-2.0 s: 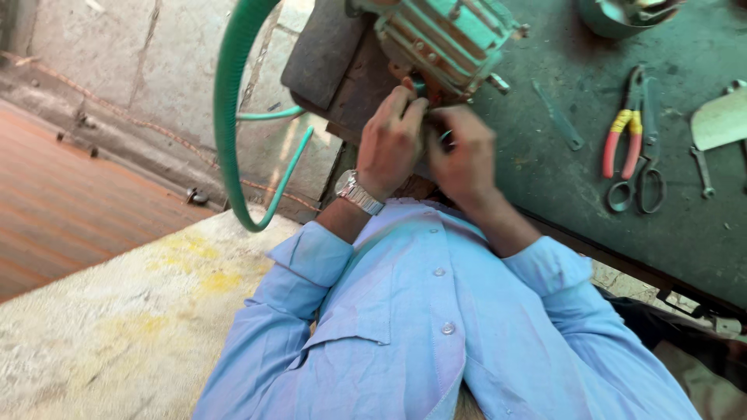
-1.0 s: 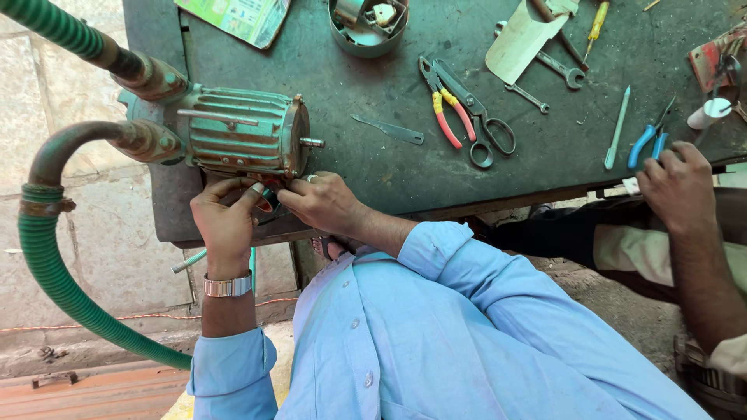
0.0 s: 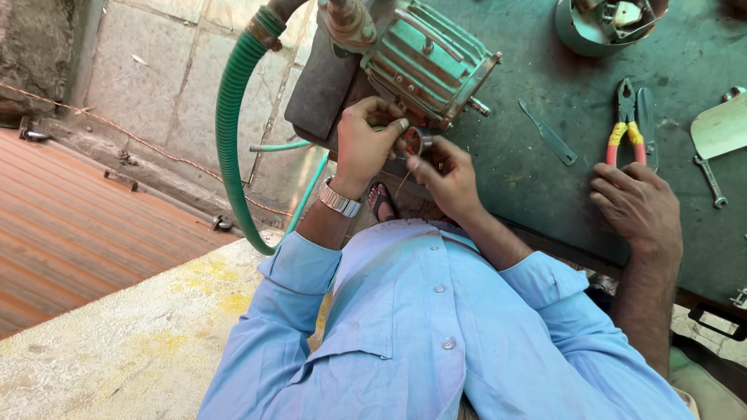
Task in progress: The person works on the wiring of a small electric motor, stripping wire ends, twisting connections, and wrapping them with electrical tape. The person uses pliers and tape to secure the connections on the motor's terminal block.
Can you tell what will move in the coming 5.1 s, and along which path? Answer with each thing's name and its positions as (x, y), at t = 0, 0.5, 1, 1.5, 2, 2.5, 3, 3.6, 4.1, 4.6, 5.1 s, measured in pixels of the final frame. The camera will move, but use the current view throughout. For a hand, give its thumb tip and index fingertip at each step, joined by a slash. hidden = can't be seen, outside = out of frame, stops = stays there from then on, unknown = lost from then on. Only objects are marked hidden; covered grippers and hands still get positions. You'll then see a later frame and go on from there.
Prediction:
roll of black electrical tape: (417, 141) (432, 146) (404, 105) (399, 104) (420, 111) (443, 129) (406, 86) (401, 98) (397, 107) (424, 142) (418, 146)
bundle of thin motor wires: (400, 120) (409, 130) (414, 135) (416, 132) (419, 130) (422, 127) (416, 127) stops
left hand: (404, 122)/(400, 119) (405, 127)/(399, 117) (408, 133)/(405, 127) (406, 136)/(405, 127) (410, 133)/(404, 129) (412, 133)/(414, 124) (408, 129)/(409, 121) (407, 135)/(408, 117) (411, 136)/(413, 117) (412, 130)/(413, 120) (412, 124)/(408, 117)
right hand: (411, 160)/(412, 153) (443, 152)/(434, 154) (437, 158)/(437, 104) (405, 116)/(418, 82) (417, 122)/(434, 105) (442, 141)/(451, 120) (410, 104)/(399, 91) (383, 87)/(388, 84) (451, 135)/(450, 124) (416, 150)/(423, 120) (419, 146)/(421, 137)

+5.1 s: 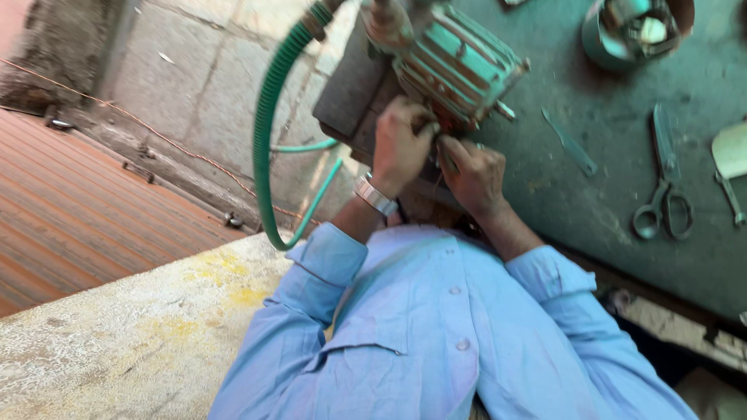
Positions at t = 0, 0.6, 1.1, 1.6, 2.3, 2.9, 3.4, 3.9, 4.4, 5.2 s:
roll of black electrical tape: (439, 149) (441, 138) (444, 137) (453, 137) (418, 111) (432, 134) (444, 153) (446, 157) (447, 156) (450, 145)
bundle of thin motor wires: (438, 127) (434, 122) (431, 126) (432, 135) (432, 143) (433, 144) (439, 135) (440, 137) (439, 136) (433, 133)
left hand: (435, 127)/(432, 120) (432, 118)/(428, 113) (430, 123)/(430, 118) (425, 138)/(427, 131) (427, 145)/(429, 134) (426, 147)/(431, 125) (434, 133)/(434, 125) (436, 136)/(434, 128) (437, 126)/(434, 124) (429, 136)/(427, 132)
right hand: (439, 150)/(442, 140) (432, 160)/(440, 158) (439, 153)/(444, 158) (451, 151)/(452, 144) (420, 102)/(435, 100) (413, 107)/(423, 103) (432, 159)/(442, 144) (428, 160)/(447, 142) (427, 156)/(443, 153) (447, 159)/(455, 145)

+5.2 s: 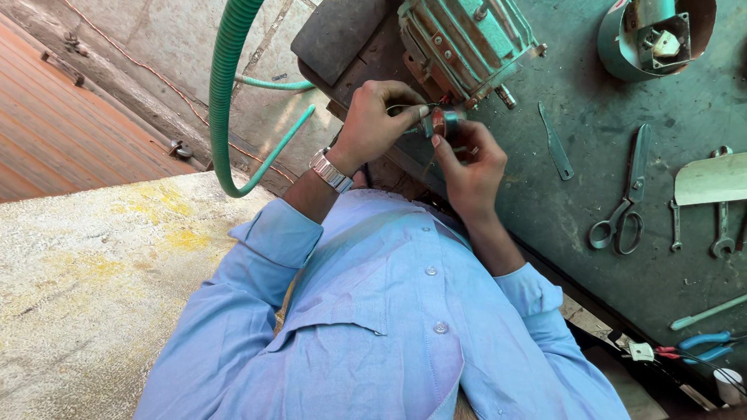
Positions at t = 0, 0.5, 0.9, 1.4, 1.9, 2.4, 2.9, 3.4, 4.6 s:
roll of black electrical tape: (444, 124) (444, 110) (387, 60) (426, 80) (419, 127) (417, 125) (410, 118) (442, 145) (435, 133)
bundle of thin motor wires: (427, 106) (425, 103) (441, 107) (428, 106) (417, 104) (419, 106) (418, 97) (442, 120) (433, 113)
left hand: (422, 108)/(421, 104) (424, 111)/(423, 103) (420, 118)/(428, 101) (418, 110)/(418, 98) (417, 104)/(416, 97) (418, 104)/(417, 102) (420, 94)/(418, 93) (444, 114)/(437, 120) (430, 111)/(435, 95)
right hand: (437, 138)/(448, 125) (434, 115)/(436, 88) (403, 76)/(396, 62) (420, 110)/(427, 95) (415, 133)/(435, 119) (407, 138)/(431, 125) (406, 141)/(409, 131) (430, 164)/(441, 146) (429, 129)/(441, 118)

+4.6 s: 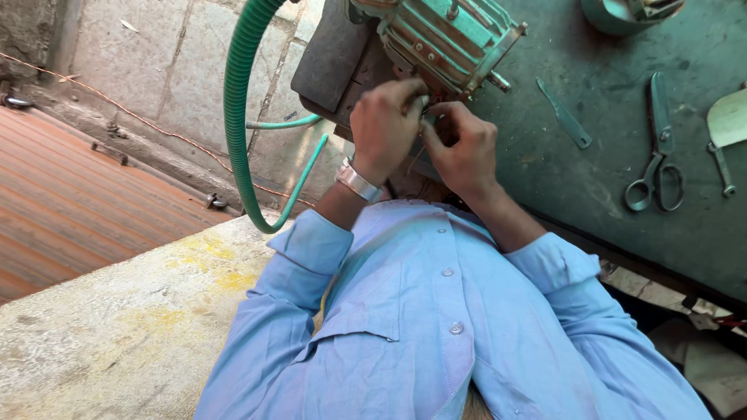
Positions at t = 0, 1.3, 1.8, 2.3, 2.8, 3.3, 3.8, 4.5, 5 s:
roll of black electrical tape: (430, 119) (433, 110) (422, 118) (352, 73) (417, 116) (409, 114) (416, 114) (417, 114) (351, 69)
bundle of thin motor wires: (425, 102) (409, 103) (412, 104) (424, 103) (417, 100) (414, 94) (415, 90) (409, 97) (417, 94)
left hand: (421, 100)/(422, 84) (410, 110)/(404, 85) (409, 114)/(406, 105) (413, 119)/(415, 100) (412, 98)/(406, 92) (416, 81)/(410, 83) (408, 85)/(409, 94) (412, 97)/(413, 97) (409, 111)/(403, 88)
right hand: (422, 117)/(432, 103) (423, 123)/(427, 117) (421, 127)/(414, 102) (381, 86)/(369, 82) (424, 112)/(426, 101) (417, 124)/(425, 106) (409, 141)/(419, 121) (418, 139)/(416, 114) (375, 87)/(359, 72)

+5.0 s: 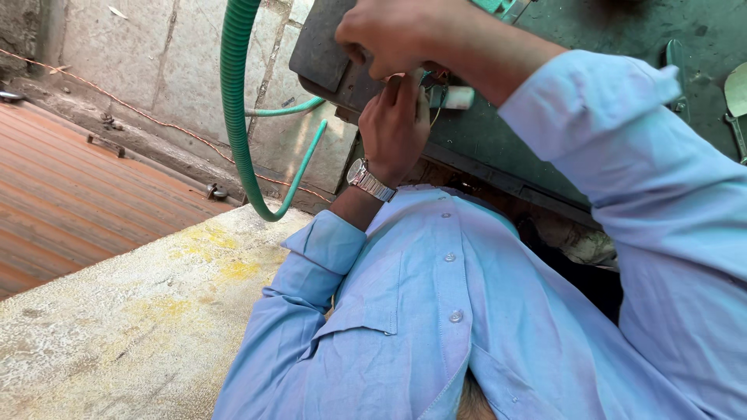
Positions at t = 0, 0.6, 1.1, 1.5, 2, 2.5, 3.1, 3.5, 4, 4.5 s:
roll of black electrical tape: (360, 52) (432, 102) (414, 98) (414, 99) (416, 96) (430, 102) (426, 98) (355, 47) (388, 68) (419, 88)
bundle of thin motor wires: (428, 79) (426, 80) (426, 81) (424, 80) (414, 73) (426, 81) (421, 83) (427, 78) (422, 73) (418, 68)
left hand: (419, 98)/(414, 73) (420, 80)/(417, 66) (421, 69)/(414, 67) (421, 65)/(416, 73) (409, 64)/(409, 69) (410, 83)/(409, 84) (414, 88)/(415, 90) (419, 91)/(413, 75) (411, 81)/(412, 69) (421, 62)/(417, 63)
right hand: (384, 72)/(368, 55) (433, 93)/(438, 82) (414, 114)/(432, 105) (423, 123)/(425, 102) (416, 135)/(428, 106) (427, 134)/(438, 102) (436, 129)/(427, 94) (376, 67)/(361, 53) (415, 67)/(414, 51) (417, 112)/(428, 97)

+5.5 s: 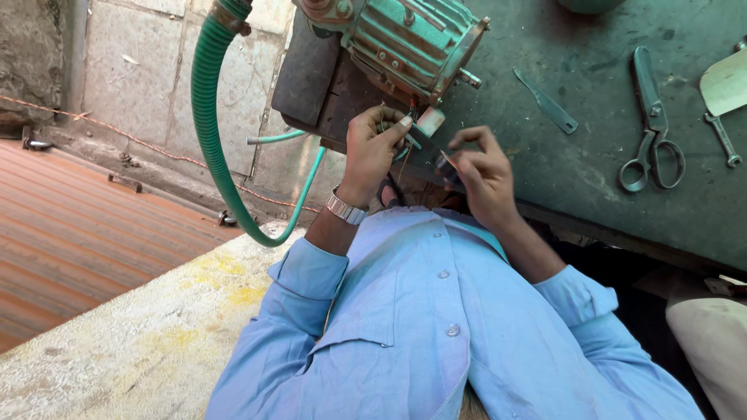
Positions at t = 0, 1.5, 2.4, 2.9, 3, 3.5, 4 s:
roll of black electrical tape: (446, 165) (477, 182) (500, 178) (493, 179) (493, 178) (484, 180) (467, 174)
bundle of thin motor wires: (407, 121) (414, 130) stops
left hand: (411, 119)/(410, 122) (413, 130)/(411, 125) (480, 165)/(480, 161) (477, 166)/(473, 160) (476, 167)/(472, 160) (473, 175)/(470, 168) (469, 167)/(466, 159)
right hand: (465, 159)/(455, 174) (466, 179)/(462, 171) (487, 171)/(486, 160) (480, 175)/(487, 157) (479, 178)/(485, 160) (477, 185)/(482, 173) (468, 185)/(478, 174)

